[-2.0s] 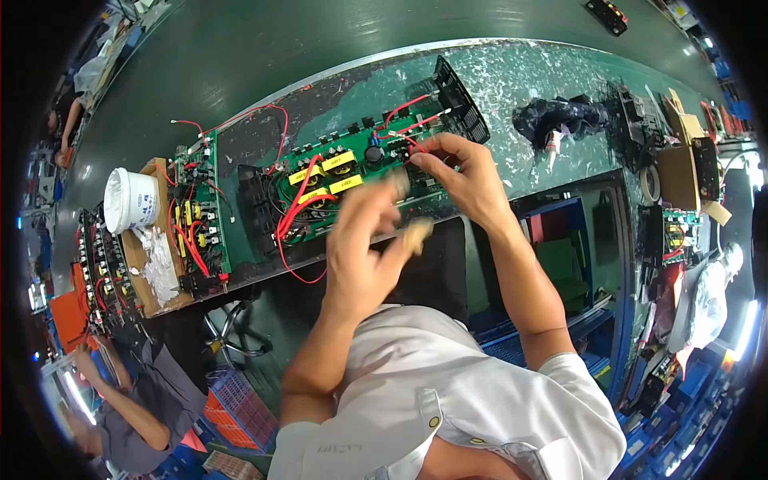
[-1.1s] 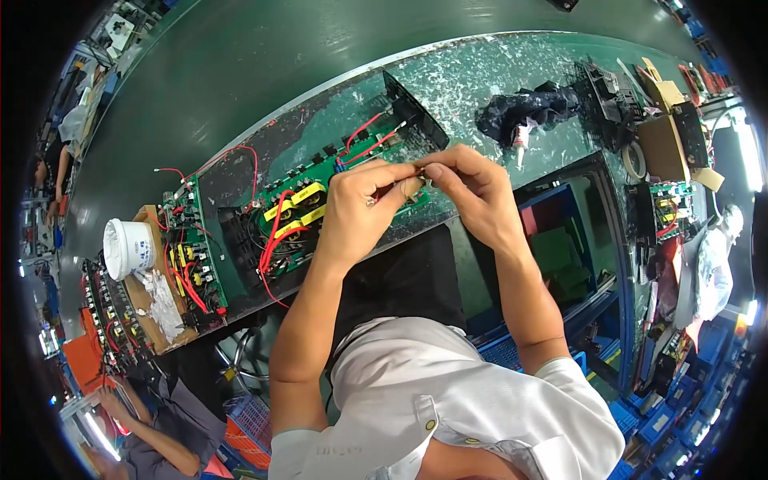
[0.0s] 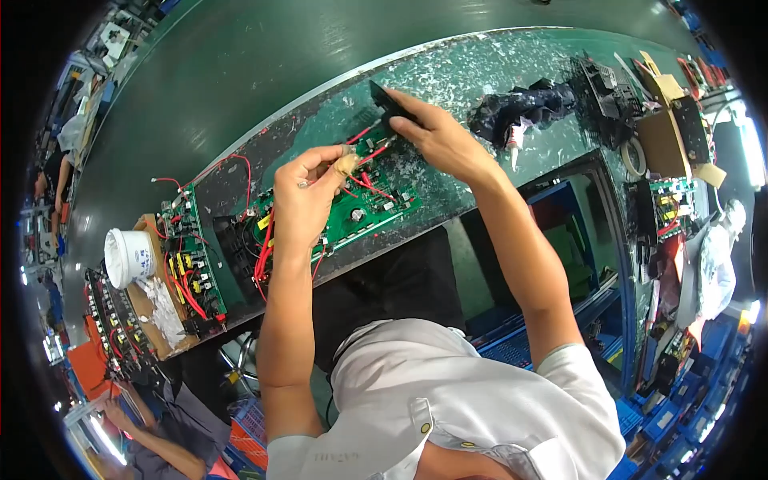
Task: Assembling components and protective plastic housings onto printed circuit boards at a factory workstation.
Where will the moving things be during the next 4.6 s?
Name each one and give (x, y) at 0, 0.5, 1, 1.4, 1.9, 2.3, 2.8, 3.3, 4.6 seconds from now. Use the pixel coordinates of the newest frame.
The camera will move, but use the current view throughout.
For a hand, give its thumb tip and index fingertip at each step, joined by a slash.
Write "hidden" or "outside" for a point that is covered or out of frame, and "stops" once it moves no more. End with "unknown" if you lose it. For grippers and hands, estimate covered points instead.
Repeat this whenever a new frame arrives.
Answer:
black vented plastic end panel: (396, 110) (403, 147) (403, 146) (398, 154) (405, 145) (408, 153) (402, 149) (406, 152) (414, 154)
left hand: (349, 160)/(349, 151) (369, 149)/(369, 137) (373, 147)/(371, 136) (371, 144)/(368, 138) (370, 160)/(384, 139) (370, 162)/(375, 143) (329, 142)/(331, 130) (363, 149)/(364, 139) (390, 139)/(383, 132)
right hand: (391, 121)/(386, 90) (402, 163)/(397, 123) (400, 167)/(395, 126) (397, 176)/(392, 134) (382, 158)/(390, 153) (386, 147)/(390, 139) (391, 148)/(396, 96) (403, 161)/(395, 124) (409, 160)/(400, 121)

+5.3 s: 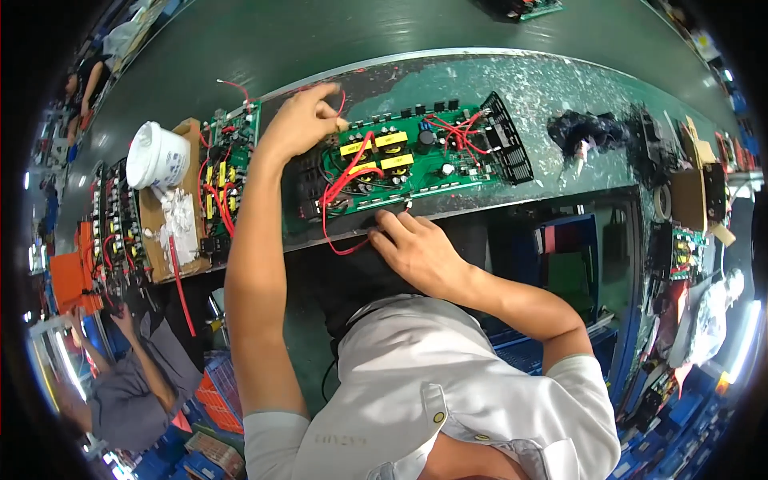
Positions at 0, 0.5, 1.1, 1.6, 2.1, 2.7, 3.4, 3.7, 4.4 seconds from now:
left hand: (342, 125)/(338, 95) (401, 184)/(407, 156) (427, 188)/(427, 176) (427, 221)/(438, 216) (414, 231)/(413, 221) (424, 228)/(426, 213) (400, 205)/(401, 192) (391, 199)/(382, 172) (406, 197)/(397, 177)
right hand: (390, 253)/(380, 237) (485, 142)/(472, 150) (445, 180)/(446, 174) (448, 206)/(441, 212) (482, 171)/(488, 170) (475, 172)/(483, 173) (419, 222)/(419, 215) (429, 162)/(421, 159) (421, 196)/(421, 195)

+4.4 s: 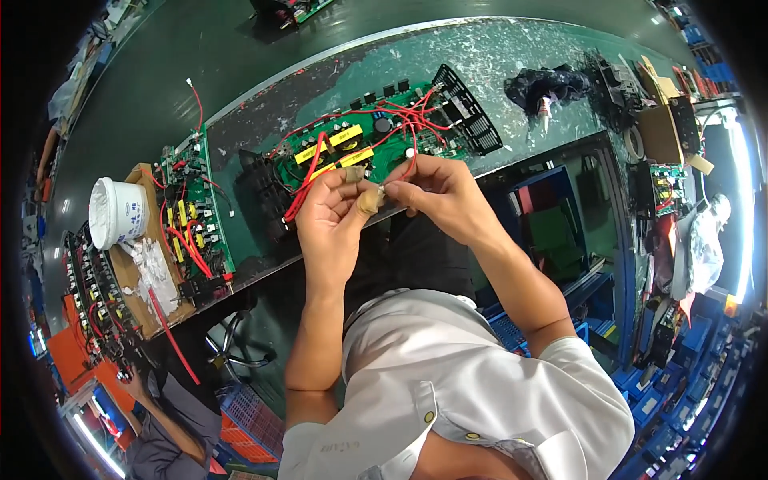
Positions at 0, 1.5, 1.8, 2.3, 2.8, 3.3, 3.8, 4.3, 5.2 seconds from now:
green circuit board with red wires: hidden outside (257, 21) (247, 22) (283, 73) (280, 79) stops
glue tube wrapped in black cloth: (546, 89) (546, 89) (546, 89) (535, 87) (547, 99) (551, 128) (510, 180) (493, 176) (494, 176)
left hand: (374, 193)/(360, 174) (338, 82)/(314, 54) (213, 47)/(183, 48) (199, 50)/(202, 48) (212, 115)/(209, 100) (210, 126)/(189, 105) (268, 205)/(230, 169) (269, 206)/(245, 170) (268, 206)/(243, 172)
right hand: (390, 188)/(389, 187) (456, 148)/(464, 145) (536, 137)/(534, 144) (531, 94)/(545, 99) (551, 109)/(547, 111) (545, 127)/(541, 128) (488, 179)/(490, 164) (471, 184)/(467, 169) (473, 179)/(471, 161)

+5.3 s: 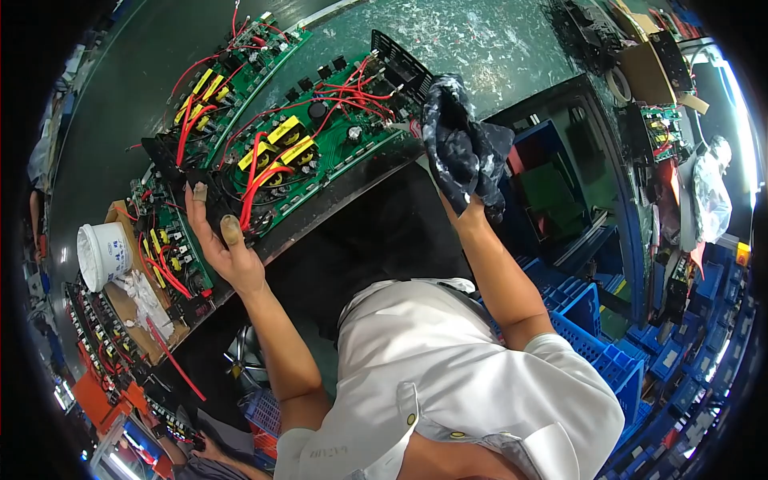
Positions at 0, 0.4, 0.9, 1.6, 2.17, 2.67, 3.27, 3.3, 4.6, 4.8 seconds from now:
green circuit board with red wires: (307, 134) (307, 134) (306, 134) (305, 153) (198, 133) (51, 352) (102, 317) (103, 319) (87, 345) (87, 345)
black vented plastic end panel: (403, 66) (403, 66) (411, 68) (399, 81) outside (74, 256) (71, 321) (72, 321) hidden hidden
glue tube wrapped in black cloth: (460, 139) (517, 113) (506, 27) (493, 12) (492, 16) (501, 12) (506, 12) (503, 9) (489, 14) (489, 14)
left hand: (224, 218)/(199, 189) (210, 208)/(179, 187) (242, 192)/(224, 179) (253, 213)/(237, 216) (156, 245)/(163, 236) (70, 389)/(75, 387) (127, 370)/(130, 371) (128, 364)/(131, 365) (41, 194)/(43, 191) unknown
right hand: (443, 142)/(429, 121) (492, 109)/(495, 95) (509, 32)/(521, 43) (461, 47)/(452, 39) (461, 47)/(453, 41) (463, 41)/(457, 34) (465, 38)/(464, 33) (468, 39)/(468, 34) (258, 268)/(243, 259) (265, 323)/(260, 355)

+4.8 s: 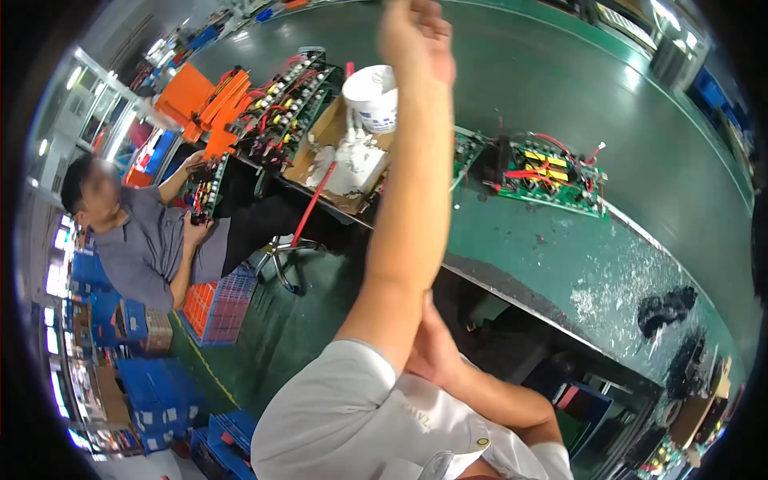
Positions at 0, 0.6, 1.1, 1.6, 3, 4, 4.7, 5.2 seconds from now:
green circuit board with red wires: (550, 174) (536, 173) (531, 212) (558, 250) stops
black vented plastic end panel: hidden (695, 345) (695, 345) (695, 353) (596, 70) outside (601, 65) (576, 34)
left hand: outside (493, 145)/(474, 105) (471, 159)/(472, 113) (465, 348)/(478, 331) (557, 60)/(559, 59) outside (566, 57)/(566, 54) (537, 34)/(541, 32)
right hand: (425, 292)/(380, 294) (545, 306)/(539, 300) (645, 334)/(645, 326) (692, 342)/(707, 352) (477, 291)/(450, 264) (420, 332)/(355, 343) (493, 279)/(450, 268) (461, 294)/(410, 280)

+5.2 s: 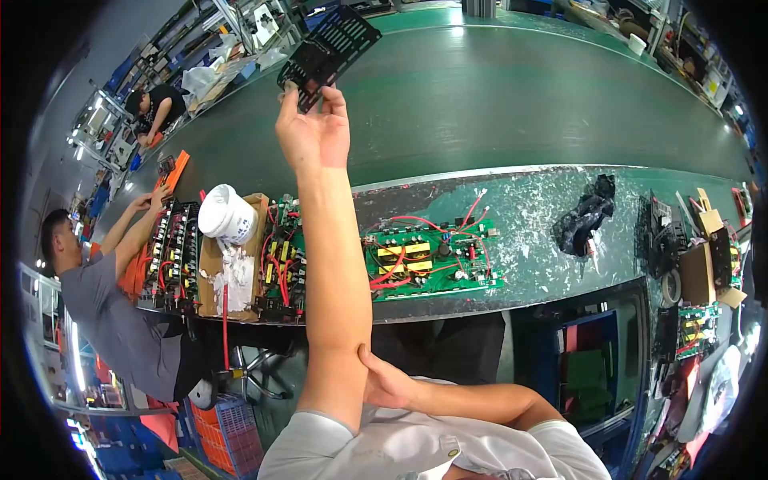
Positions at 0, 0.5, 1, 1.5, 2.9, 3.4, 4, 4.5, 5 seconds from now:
black vented plastic end panel: (329, 54) (405, 194) (463, 263) (464, 277) (413, 41) (351, 33) (477, 195) (488, 225) (507, 215)
left hand: (291, 86)/(295, 80) (368, 222)/(362, 202) (428, 285)/(426, 262) (451, 299)/(450, 274) (365, 7)/(374, 11) (302, 15)/(317, 11) (453, 165)/(459, 159) (449, 200)/(466, 189) (454, 145)/(472, 143)
right hand: (364, 343)/(324, 351) (413, 351)/(400, 342) (486, 268)/(484, 248) (485, 295)/(471, 279) (353, 409)/(299, 418) (354, 399)/(301, 399) (449, 284)/(424, 255) (485, 247)/(447, 239) (529, 209)/(494, 196)

